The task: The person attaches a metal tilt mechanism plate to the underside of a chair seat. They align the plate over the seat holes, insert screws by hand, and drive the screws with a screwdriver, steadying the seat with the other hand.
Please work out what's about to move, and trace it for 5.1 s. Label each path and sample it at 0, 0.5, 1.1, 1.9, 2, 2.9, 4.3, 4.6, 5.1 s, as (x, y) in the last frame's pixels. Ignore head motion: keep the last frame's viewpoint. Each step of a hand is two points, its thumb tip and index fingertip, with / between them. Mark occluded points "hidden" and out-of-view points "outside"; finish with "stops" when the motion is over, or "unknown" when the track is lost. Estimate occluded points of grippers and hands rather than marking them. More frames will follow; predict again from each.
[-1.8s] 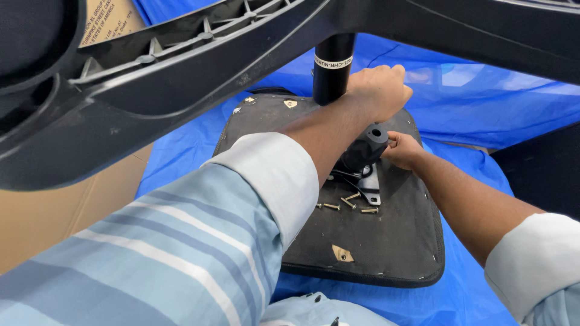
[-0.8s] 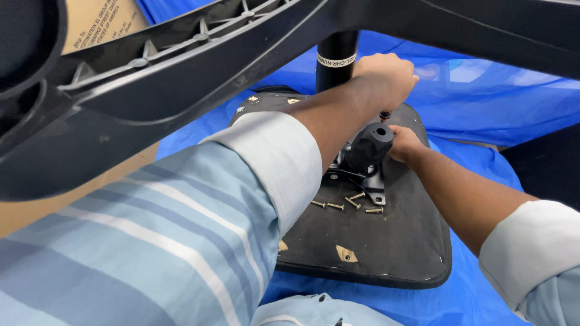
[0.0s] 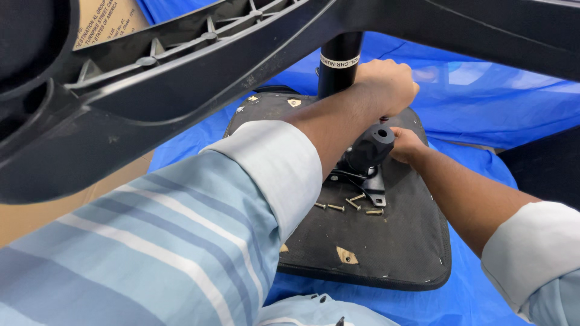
left hand: (404, 87)/(395, 91) (412, 85)/(403, 84) (407, 84)/(401, 80) (418, 79)/(402, 85) (419, 79)/(403, 79) (416, 80)/(401, 76) (420, 79)/(408, 79) (423, 79)/(410, 78) (422, 78)/(408, 73)

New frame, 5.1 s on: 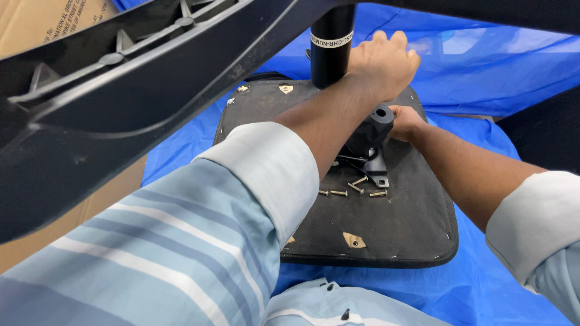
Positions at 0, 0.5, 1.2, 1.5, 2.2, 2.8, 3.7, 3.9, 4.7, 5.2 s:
left hand: (411, 55)/(396, 52) (405, 55)/(389, 53) (408, 57)/(396, 55) (411, 55)/(395, 60) (413, 56)/(401, 58) (414, 59)/(401, 57) (413, 59)/(399, 66) (410, 62)/(397, 61) (411, 61)/(395, 62) (411, 58)/(395, 54)

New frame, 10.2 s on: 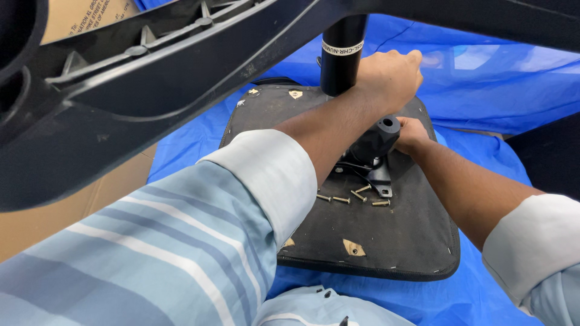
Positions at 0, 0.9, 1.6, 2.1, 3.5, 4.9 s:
left hand: (417, 71)/(405, 71) (423, 68)/(407, 72) (423, 70)/(414, 54) (425, 67)/(411, 60) (416, 73)/(404, 71) (413, 72)/(399, 77)

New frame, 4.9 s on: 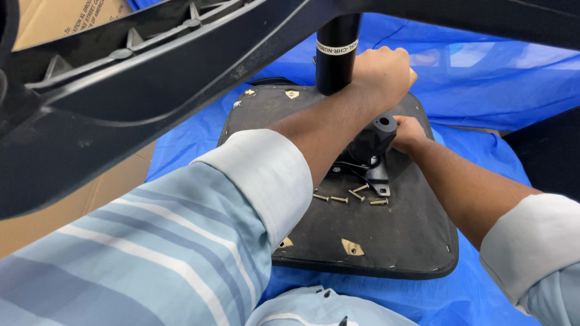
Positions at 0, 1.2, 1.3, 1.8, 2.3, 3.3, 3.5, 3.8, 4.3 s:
screwdriver with clear red-and-black handle: hidden (349, 139) (316, 164) (267, 196) stops
left hand: (406, 72)/(393, 77) (344, 154)/(349, 136) (307, 181)/(310, 156) (253, 224)/(248, 198) stops
right hand: (376, 135)/(379, 132) (371, 136)/(376, 132) (372, 137)/(377, 130) (383, 131)/(384, 125) (382, 132)/(375, 121) stops

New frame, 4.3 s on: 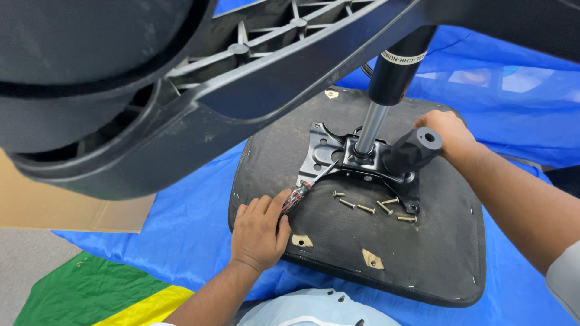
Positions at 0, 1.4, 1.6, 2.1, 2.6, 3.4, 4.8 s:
right hand: (422, 139)/(418, 132) (413, 147)/(413, 137) (417, 146)/(417, 133) stops

